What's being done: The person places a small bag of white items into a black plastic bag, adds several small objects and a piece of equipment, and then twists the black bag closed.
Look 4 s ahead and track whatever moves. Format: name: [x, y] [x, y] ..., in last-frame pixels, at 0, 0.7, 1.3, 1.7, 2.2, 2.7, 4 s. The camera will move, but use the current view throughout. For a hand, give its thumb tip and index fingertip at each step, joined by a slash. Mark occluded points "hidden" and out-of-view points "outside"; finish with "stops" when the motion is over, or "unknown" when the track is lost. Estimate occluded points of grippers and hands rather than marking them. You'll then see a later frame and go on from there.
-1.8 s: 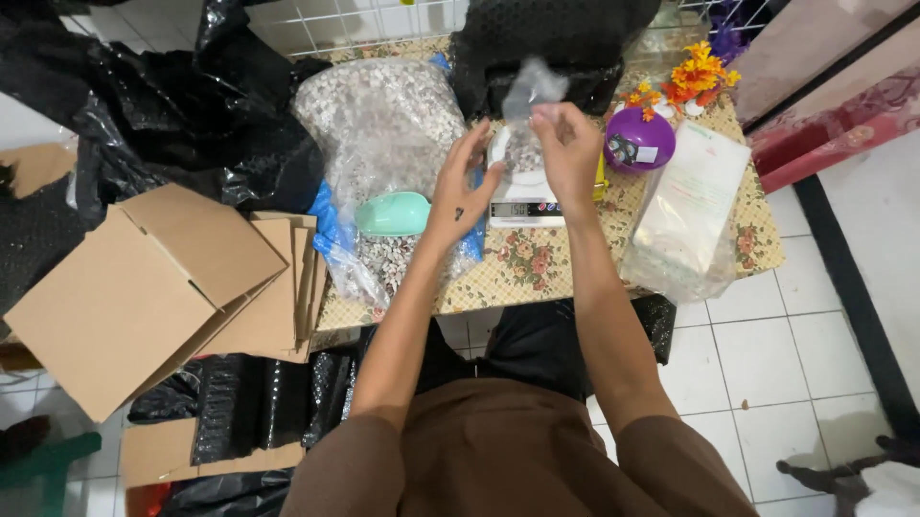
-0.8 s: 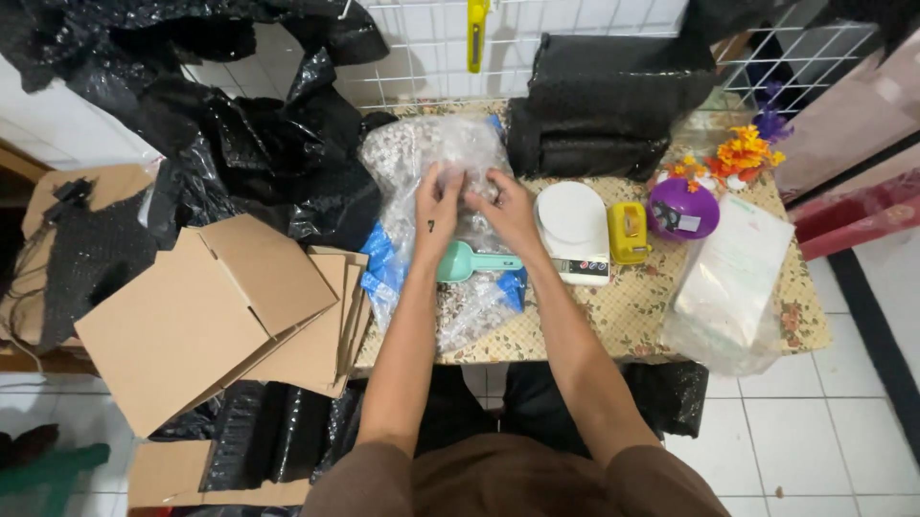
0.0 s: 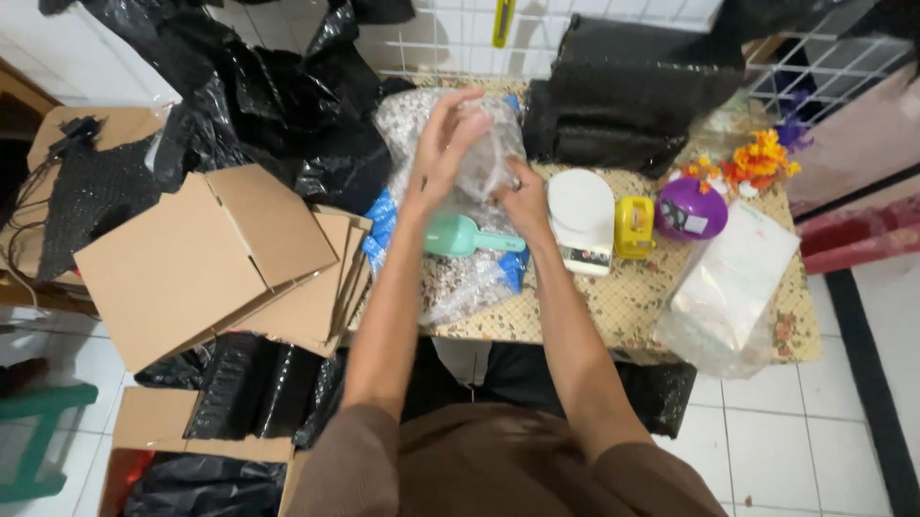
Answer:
small clear bag of white pieces: [484, 172] [499, 169] [498, 170] [490, 179] [508, 171] [489, 158] [505, 165]
left hand: [484, 118]/[485, 94] [473, 32]/[482, 28] [460, 122]/[466, 116] [535, 149]/[494, 118] [515, 137]/[459, 83] [476, 141]/[481, 147] [479, 141]/[495, 158]
right hand: [493, 186]/[494, 157] [490, 168]/[492, 156] [496, 164]/[499, 152] [492, 164]/[493, 156] [510, 157]/[507, 150] [497, 155]/[507, 139] [531, 135]/[538, 143]

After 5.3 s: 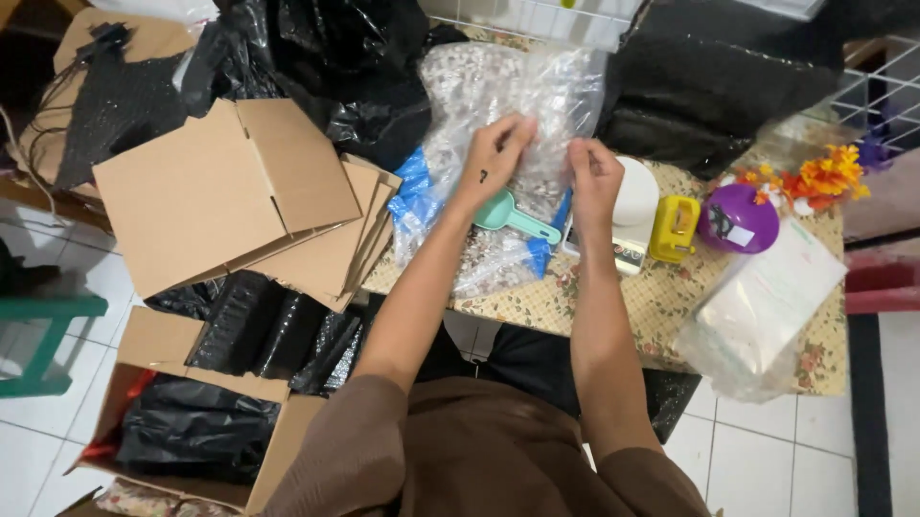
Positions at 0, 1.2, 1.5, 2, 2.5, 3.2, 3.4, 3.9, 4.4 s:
small clear bag of white pieces: [546, 155] [551, 144] [547, 142] [553, 148] [556, 133] [563, 130] [557, 129] [559, 127] [552, 131]
left hand: [533, 123]/[538, 137] [553, 134]/[552, 150] [538, 126]/[530, 125] [528, 138]/[558, 130] [561, 134]/[548, 117] [557, 139]/[559, 108] [538, 124]/[556, 100] [552, 135]/[553, 111] [533, 132]/[539, 104]
right hand: [576, 138]/[569, 148] [575, 138]/[584, 150] [563, 140]/[601, 127] [596, 133]/[584, 124] [553, 150]/[592, 104] [568, 144]/[587, 120] [569, 152]/[577, 118] [567, 144]/[589, 110] [570, 143]/[584, 121]

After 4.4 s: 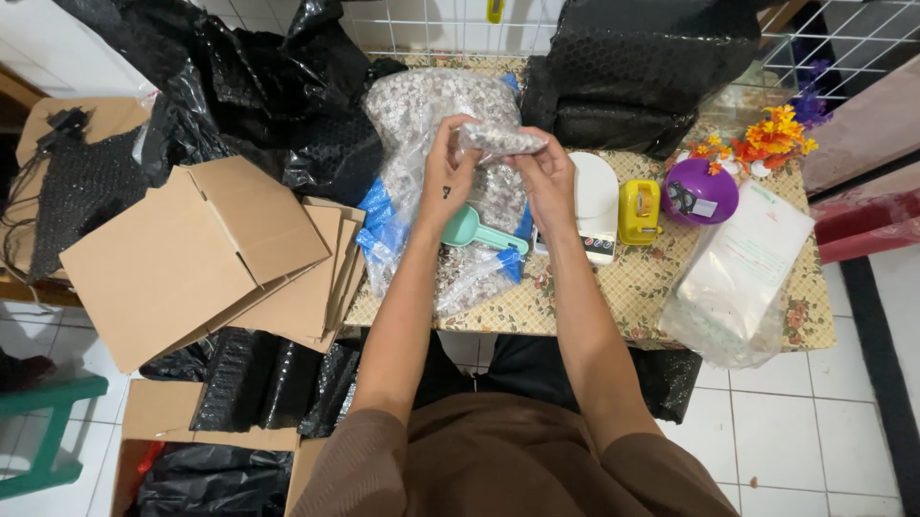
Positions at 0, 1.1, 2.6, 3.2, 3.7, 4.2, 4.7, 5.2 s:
small clear bag of white pieces: [499, 141] [500, 138] [499, 162] stops
flattened brown cardboard box: [194, 257] [194, 257] [194, 257] [194, 257] [185, 262] [200, 249] [213, 237] [213, 237]
left hand: [477, 146]/[477, 119] [502, 139]/[483, 108] [491, 157]/[494, 142] [311, 181]/[314, 166] [252, 197]/[209, 166] [258, 194]/[261, 180] [220, 196]/[232, 184] [248, 181]/[160, 156]
right hand: [516, 149]/[525, 126] [516, 150]/[540, 114] [509, 148]/[507, 146] [376, 193]/[362, 179] [291, 182]/[276, 160] [280, 163]/[259, 170] [276, 138]/[274, 147] [296, 94]/[288, 91]

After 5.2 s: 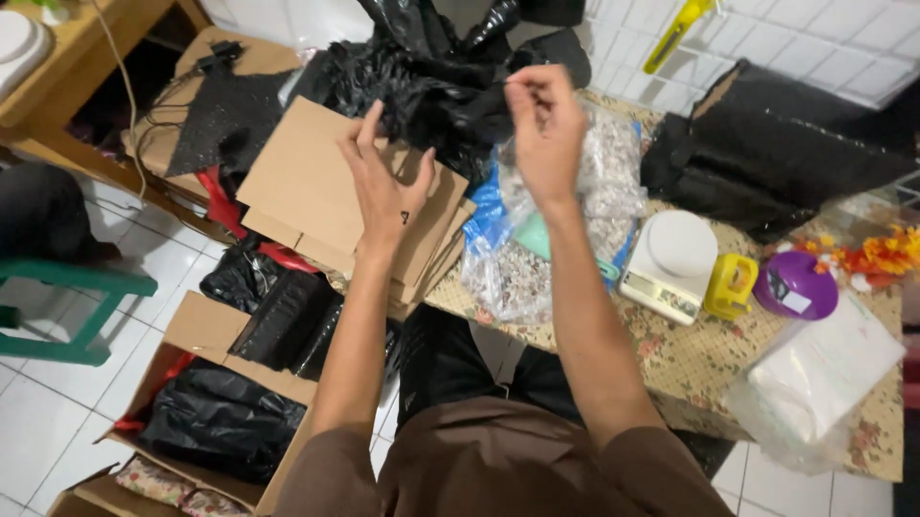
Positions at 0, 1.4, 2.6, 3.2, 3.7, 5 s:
small black plastic bag: [467, 118] [631, 206] [625, 199] [637, 202] [608, 192] [604, 244]
left hand: [429, 146]/[381, 103] [557, 176]/[572, 183] [575, 178]/[607, 140] [599, 204]/[609, 132] [564, 178]/[556, 126] [552, 232]/[590, 186]
right hand: [510, 85]/[509, 80] [674, 216]/[682, 195] [646, 230]/[668, 200] [637, 244]/[672, 196] [625, 224]/[656, 199] [663, 238]/[637, 235]

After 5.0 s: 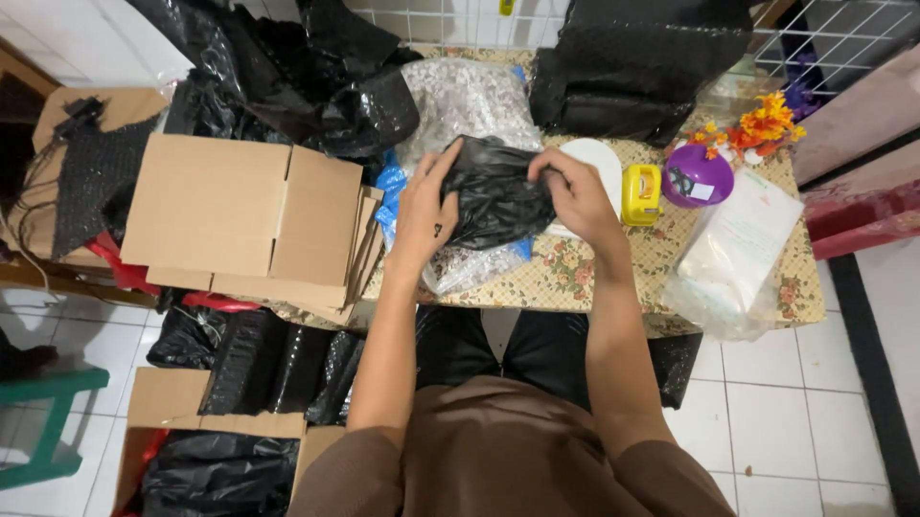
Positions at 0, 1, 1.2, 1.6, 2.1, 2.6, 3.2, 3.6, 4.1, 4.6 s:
small clear bag of white pieces: hidden [506, 161] [513, 162] [589, 124] [515, 166] [499, 167] [510, 175] [507, 165] [516, 173] [521, 174]
small black plastic bag: [496, 194] [443, 135] [463, 138] [498, 161] [522, 144] [532, 150] [525, 148] [524, 147] [516, 169] [517, 168]
left hand: [446, 197]/[463, 142] [383, 167]/[389, 143] [399, 159]/[408, 133] [444, 162]/[462, 127] [481, 142]/[489, 104] [476, 149]/[503, 113] [497, 158]/[502, 140] [513, 165]/[511, 128] [504, 163]/[494, 146] [510, 177]/[514, 155]
right hand: [548, 171]/[524, 176] [508, 177]/[515, 149] [507, 185]/[515, 155] [566, 134]/[579, 123] [513, 183]/[515, 159] [504, 179]/[495, 159] [506, 194]/[512, 167] [509, 193]/[510, 164] [514, 199]/[527, 146] [511, 197]/[520, 138]

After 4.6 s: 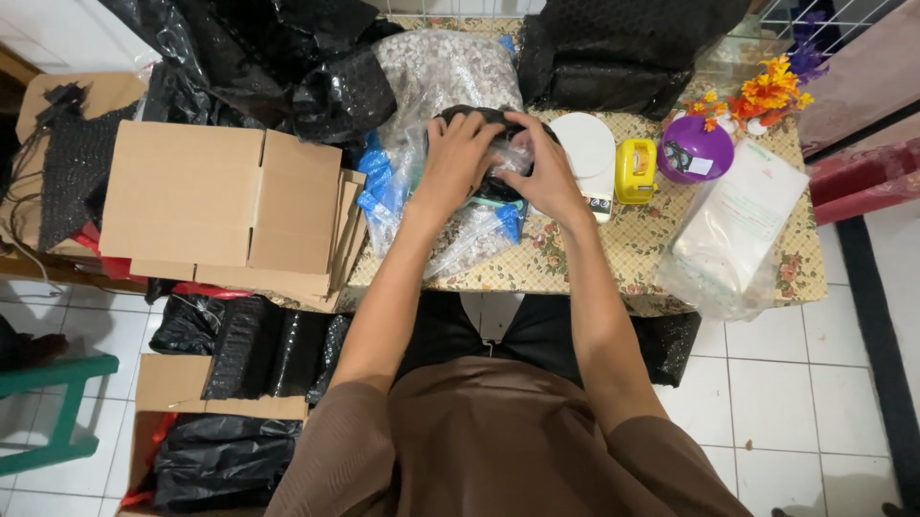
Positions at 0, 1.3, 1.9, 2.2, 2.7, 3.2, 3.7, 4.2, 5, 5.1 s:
left hand: [497, 157]/[499, 134] [491, 164]/[476, 126] [491, 162]/[475, 156] [484, 160]/[476, 158] [473, 142]/[458, 131] [489, 168]/[486, 128] [498, 142]/[482, 127] [492, 144]/[469, 137] [483, 167]/[489, 152] [487, 164]/[489, 154]
right hand: [497, 179]/[504, 116] [507, 159]/[516, 143] [512, 159]/[525, 143] [516, 153]/[528, 136] [523, 141]/[546, 128] [530, 124]/[533, 117] [528, 137]/[527, 116] [505, 141]/[524, 140] [520, 158]/[514, 133] [524, 163]/[520, 132]

